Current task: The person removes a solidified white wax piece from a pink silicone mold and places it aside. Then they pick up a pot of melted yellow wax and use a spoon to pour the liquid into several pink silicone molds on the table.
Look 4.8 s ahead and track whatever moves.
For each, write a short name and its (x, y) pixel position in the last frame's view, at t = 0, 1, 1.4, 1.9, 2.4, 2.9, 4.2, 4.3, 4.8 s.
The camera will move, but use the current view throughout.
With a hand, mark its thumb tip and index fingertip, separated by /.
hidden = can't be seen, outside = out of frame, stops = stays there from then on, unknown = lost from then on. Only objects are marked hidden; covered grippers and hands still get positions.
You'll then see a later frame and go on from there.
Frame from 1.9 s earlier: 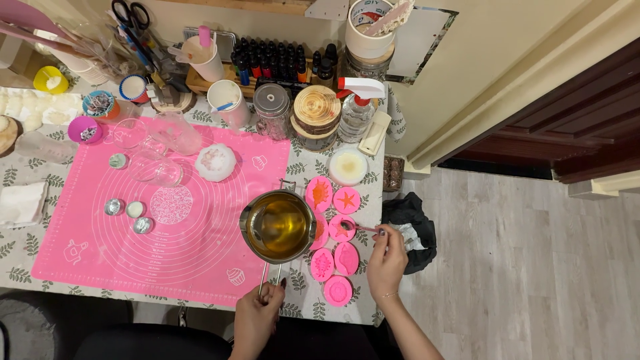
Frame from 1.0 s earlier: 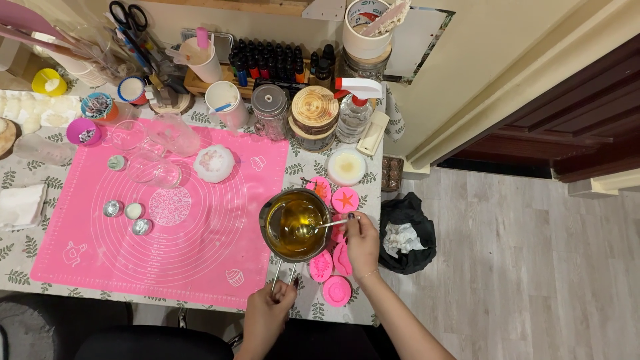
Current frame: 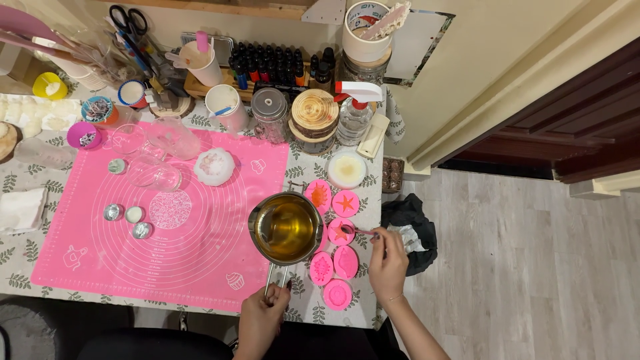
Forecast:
steel melting pot with handle: (286, 228) (299, 227) (293, 228) (289, 228) (292, 227) stops
small metal spoon: (361, 232) (332, 232) (363, 227) (357, 235) (333, 223) (335, 227) (348, 218) (335, 220) (335, 223)
right hand: (379, 236)/(375, 230) (359, 227)/(352, 225) (391, 229)/(384, 226) (375, 244)/(371, 237) (358, 222)/(352, 219) (359, 223)/(352, 221) (371, 218)/(365, 214) (358, 216)/(352, 213) (362, 219)/(355, 217)

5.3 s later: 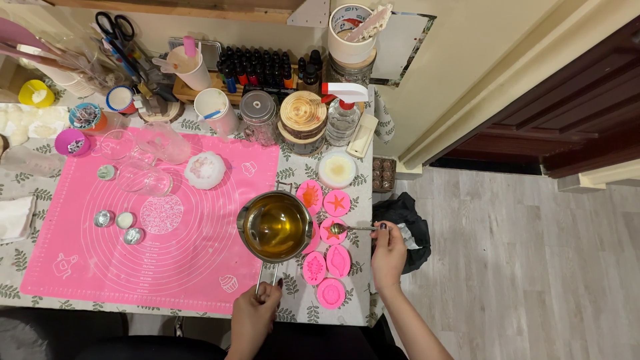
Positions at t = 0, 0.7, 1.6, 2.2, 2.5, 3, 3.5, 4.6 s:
small metal spoon: (357, 229) (341, 217) (352, 223) (350, 231) (344, 221) (309, 225) (342, 228) (308, 221)
right hand: (383, 227)/(376, 224) (370, 215)/(364, 212) (380, 221)/(372, 219) (369, 240)/(366, 234) (371, 226)/(365, 221) (331, 217)/(324, 216) (369, 222)/(361, 221) (334, 218)/(327, 215)

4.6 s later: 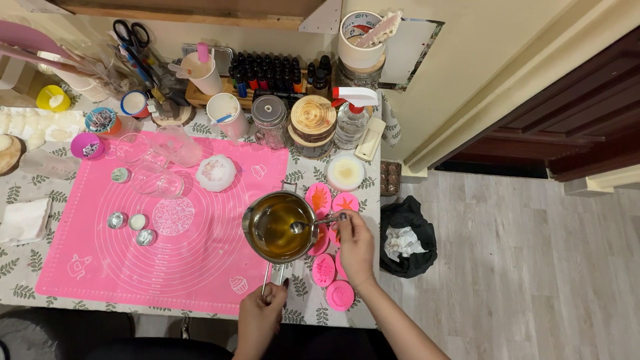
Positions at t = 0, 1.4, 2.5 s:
small metal spoon: (318, 222) (370, 234) (360, 226)
right hand: (344, 220)/(336, 217) (395, 232)/(388, 230) (393, 228)/(384, 225)

